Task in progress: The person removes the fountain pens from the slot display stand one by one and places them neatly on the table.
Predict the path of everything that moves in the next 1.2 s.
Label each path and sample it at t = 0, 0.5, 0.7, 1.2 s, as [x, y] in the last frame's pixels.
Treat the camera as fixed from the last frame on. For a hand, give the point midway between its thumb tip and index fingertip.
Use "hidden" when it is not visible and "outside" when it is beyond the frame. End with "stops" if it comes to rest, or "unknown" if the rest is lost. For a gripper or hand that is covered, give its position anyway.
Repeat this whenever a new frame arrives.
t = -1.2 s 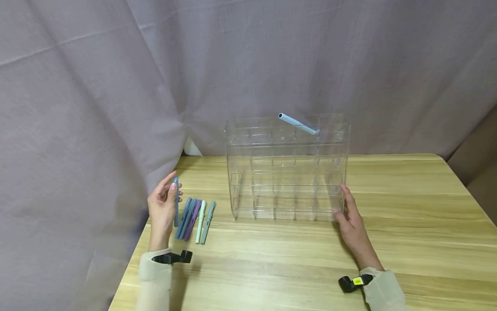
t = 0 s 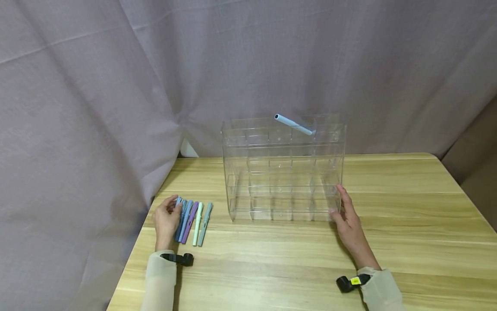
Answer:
left hand: [188, 199] [189, 200] [189, 197] [205, 163]

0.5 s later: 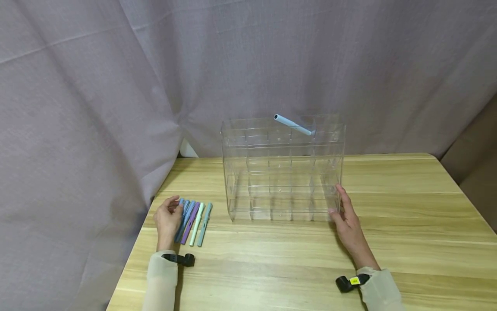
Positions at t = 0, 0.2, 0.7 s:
left hand: [189, 200] [189, 197] [204, 163]

